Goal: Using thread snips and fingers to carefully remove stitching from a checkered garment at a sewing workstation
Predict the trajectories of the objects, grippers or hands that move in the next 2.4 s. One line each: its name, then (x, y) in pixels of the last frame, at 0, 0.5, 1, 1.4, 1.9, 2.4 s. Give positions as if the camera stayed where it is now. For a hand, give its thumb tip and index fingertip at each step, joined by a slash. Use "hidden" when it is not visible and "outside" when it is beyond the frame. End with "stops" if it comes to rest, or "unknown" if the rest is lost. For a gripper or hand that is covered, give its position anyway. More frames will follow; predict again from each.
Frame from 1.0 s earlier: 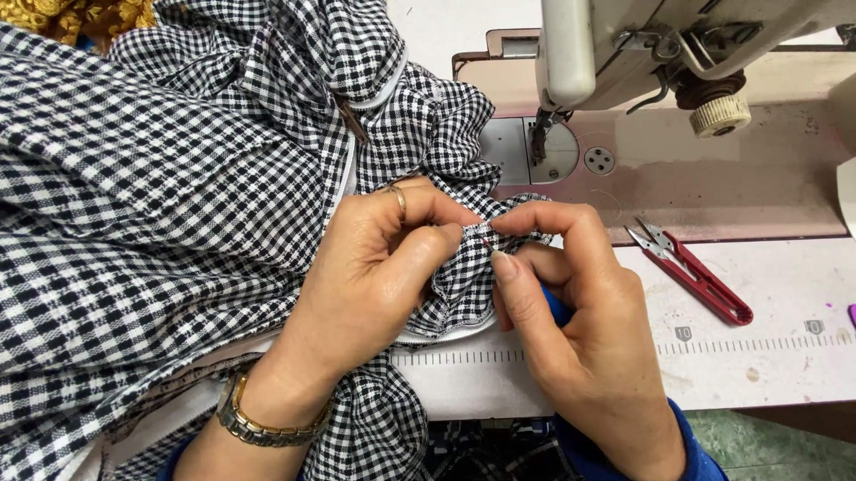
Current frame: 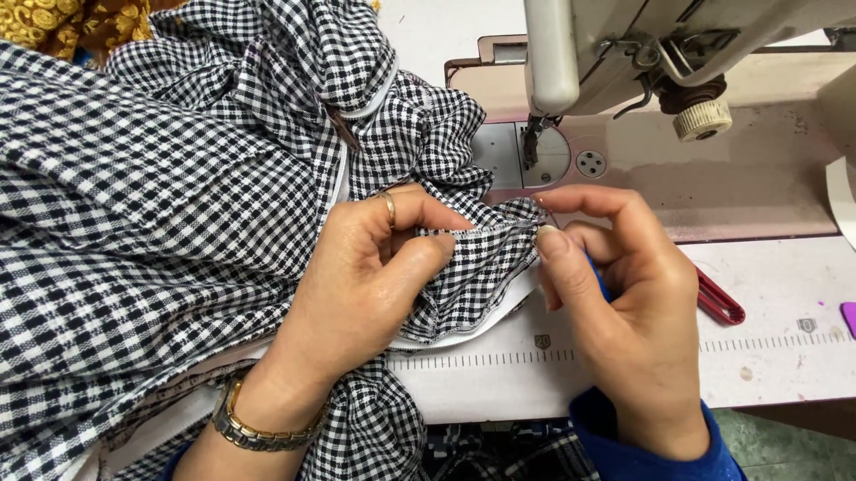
left hand: (449, 240)/(474, 241) (446, 237)/(474, 241) (483, 250)/(484, 249) (481, 242)/(489, 236) (477, 240)/(493, 226) (475, 242)/(494, 225)
right hand: (544, 235)/(542, 203) (564, 224)/(543, 198) (556, 226)/(542, 200) (563, 229)/(525, 208) (521, 252)/(500, 213) (515, 249)/(495, 211)

